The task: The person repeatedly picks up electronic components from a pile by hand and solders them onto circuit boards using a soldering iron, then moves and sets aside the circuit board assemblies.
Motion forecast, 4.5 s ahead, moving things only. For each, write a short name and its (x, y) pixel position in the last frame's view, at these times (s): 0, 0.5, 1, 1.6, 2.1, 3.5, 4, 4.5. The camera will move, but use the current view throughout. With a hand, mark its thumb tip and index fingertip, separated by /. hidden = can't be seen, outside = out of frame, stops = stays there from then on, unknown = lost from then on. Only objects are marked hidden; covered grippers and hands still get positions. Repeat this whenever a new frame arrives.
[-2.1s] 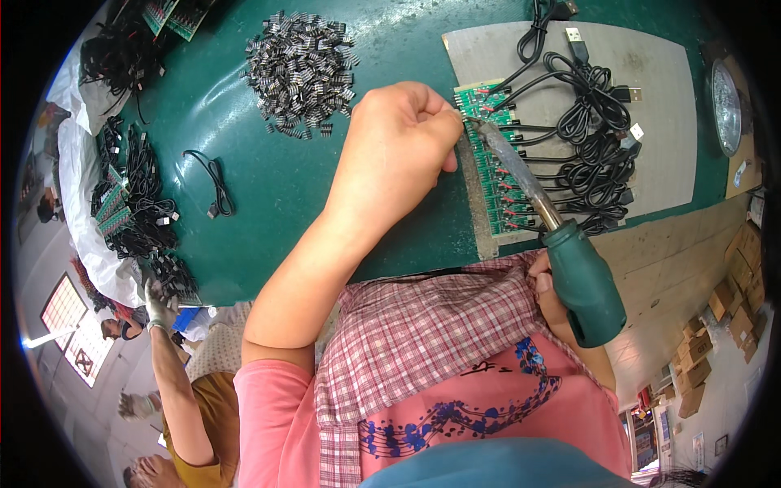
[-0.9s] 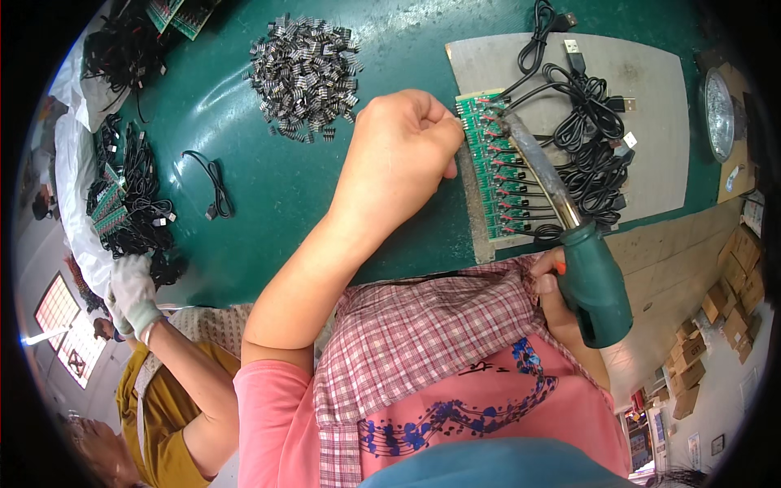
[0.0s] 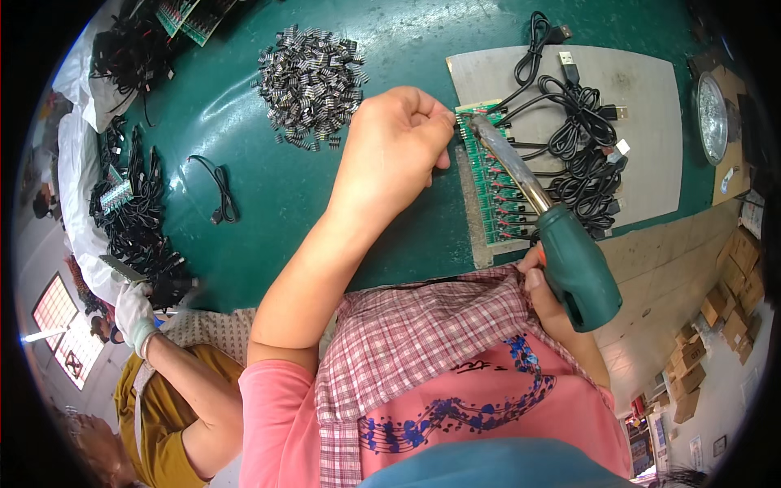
green soldering gun: (561, 232) (592, 230) (586, 230) (547, 190) (569, 201) (566, 256) stops
small black pin connector: hidden hidden (338, 134) (478, 242) (480, 207) hidden (472, 145) (470, 145)
left hand: (449, 115)/(447, 129) (420, 119)/(420, 121) (335, 157)/(343, 139) (465, 243)/(468, 230) (465, 208)/(469, 205) unknown
right hand: (524, 270)/(526, 262) (547, 273)/(547, 261) (540, 277)/(546, 248) (500, 256)/(506, 231) (520, 263)/(521, 241) (530, 279)/(535, 275) (538, 285)/(537, 281) (534, 283)/(541, 273)

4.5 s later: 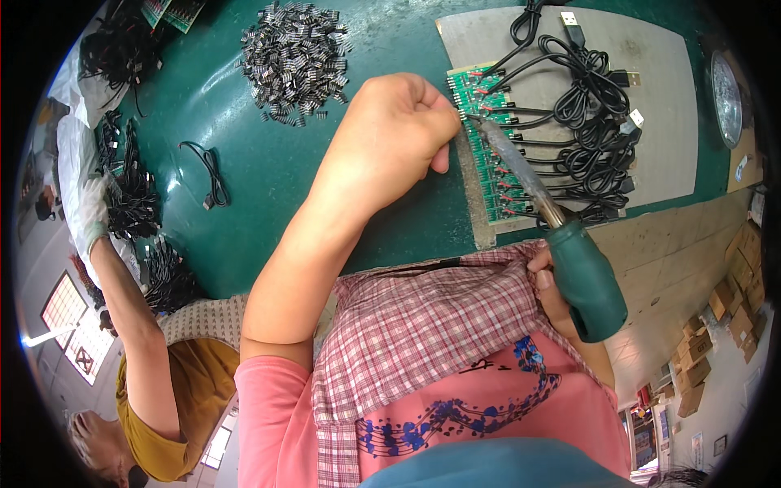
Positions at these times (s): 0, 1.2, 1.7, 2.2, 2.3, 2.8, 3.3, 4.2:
green soldering gun: (570, 244) (575, 244) (585, 231) (588, 235) (590, 233) (579, 190) (590, 193) (571, 243)
small black pin connector: hidden hidden hidden (316, 106) (319, 105) (519, 240) (472, 160) (467, 130)
left hand: (447, 121)/(445, 132) (444, 117)/(444, 128) (280, 138)/(276, 127) (312, 131)/(320, 114) (315, 129)/(321, 117) (507, 254)/(513, 234) (465, 159)/(467, 168) (455, 132)/(452, 148)
right hand: (537, 267)/(545, 256) (535, 267)/(540, 263) (541, 267)/(541, 257) (543, 261)/(547, 255) (540, 263)/(546, 254) (523, 244)/(531, 209) (534, 245)/(535, 220) (537, 274)/(538, 263)

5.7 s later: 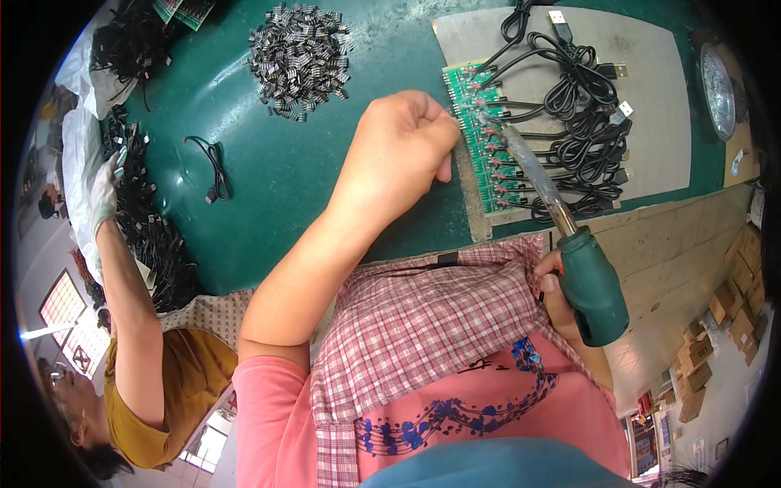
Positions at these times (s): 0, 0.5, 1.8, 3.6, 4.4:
green soldering gun: (580, 250) (587, 222) (555, 163) (571, 251) (745, 233)
small black pin connector: hidden hidden (498, 224) (466, 128) (453, 133)
left hand: (449, 125)/(446, 142) (449, 118)/(444, 122) (486, 229)/(486, 228) (459, 124)/(452, 140) (443, 131)/(445, 142)
right hand: (532, 277)/(535, 262) (546, 263)/(545, 252) (502, 231)/(508, 213) (533, 274)/(538, 268) (698, 208)/(711, 199)

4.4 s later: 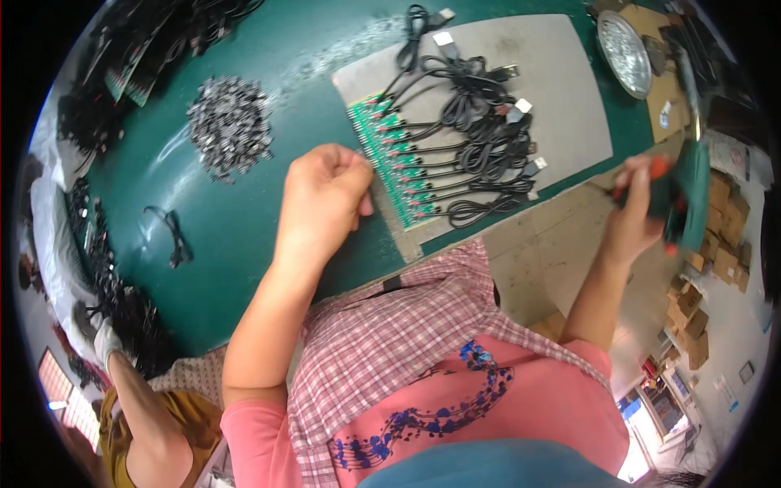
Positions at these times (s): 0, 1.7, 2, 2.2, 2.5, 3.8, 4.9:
green soldering gun: (688, 171) (516, 244) (510, 241) (519, 241) (517, 247) (525, 245) (477, 179)
small black pin connector: hidden hidden hidden hidden hidden (227, 180) (408, 224)
left hand: (364, 165)/(369, 174) (341, 160)/(345, 165) (272, 165)/(278, 168) (237, 183)/(241, 179) (237, 194)/(230, 182) (231, 185)/(225, 184) (394, 227)/(397, 226)
right hand: (631, 167)/(644, 154) (485, 283)/(489, 275) (481, 277)/(484, 271) (485, 279)/(487, 270) (487, 283)/(495, 273) (487, 282)/(494, 276) (442, 249)/(441, 235)

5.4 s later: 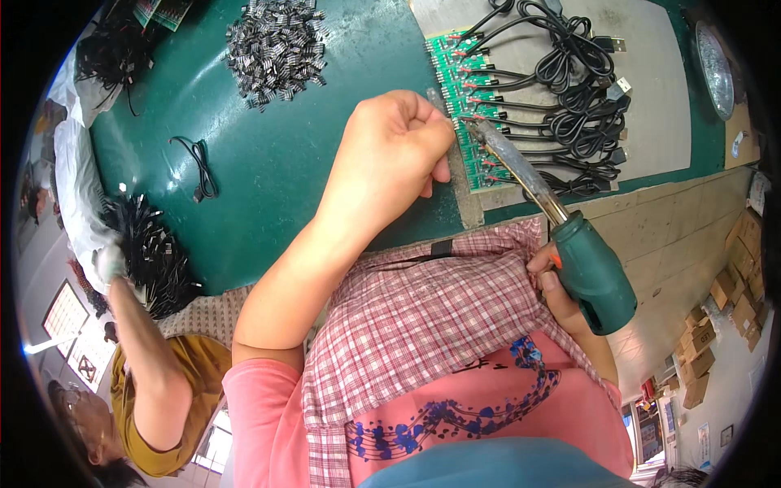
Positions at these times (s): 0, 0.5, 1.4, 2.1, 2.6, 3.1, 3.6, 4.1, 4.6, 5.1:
green soldering gun: (575, 237) (570, 236) (566, 247) (573, 243) (570, 242) (574, 242) (748, 195) (624, 130) (606, 96) (615, 150)
small black pin connector: hidden hidden hidden hidden (284, 96) (272, 103) (323, 116) (551, 192) (569, 151) (541, 196)
left hand: (450, 123)/(446, 138) (455, 122)/(449, 137) (458, 123)/(450, 137) (443, 121)/(439, 135) (287, 114)/(281, 96) (273, 107)/(268, 101) (312, 118)/(322, 114) (533, 198)/(527, 183) (537, 209)/(531, 196) (527, 223)/(518, 213)
right hand: (535, 271)/(530, 257) (537, 265)/(544, 254) (536, 269)/(543, 262) (537, 269)/(541, 267) (538, 264)/(544, 259) (543, 265)/(548, 259) (703, 181)/(715, 174) (574, 181)/(594, 155) (562, 157)/(577, 122) (548, 210)/(566, 173)

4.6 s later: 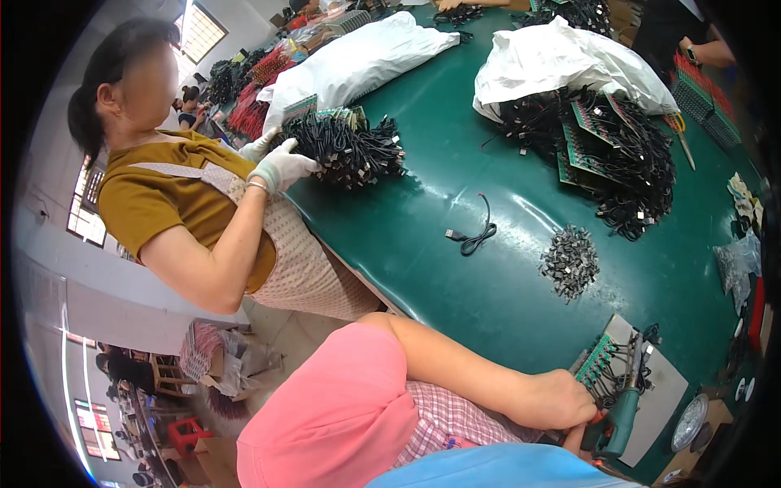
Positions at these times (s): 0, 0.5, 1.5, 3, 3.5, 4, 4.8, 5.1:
green soldering gun: (624, 406) (613, 424) (543, 470) (541, 470) (538, 471) (534, 473) (534, 474) (539, 478)
small black pin connector: (594, 415) (575, 421) (568, 379) stops
left hand: (573, 422)/(577, 415) (570, 422)/(567, 417) (568, 374)/(560, 377) (569, 372)/(558, 375) unknown
right hand: (581, 420)/(600, 411) (566, 432)/(584, 423) (511, 470)/(517, 469) (514, 465)/(514, 470) (518, 469)/(519, 471) (518, 468)/(511, 475) stops

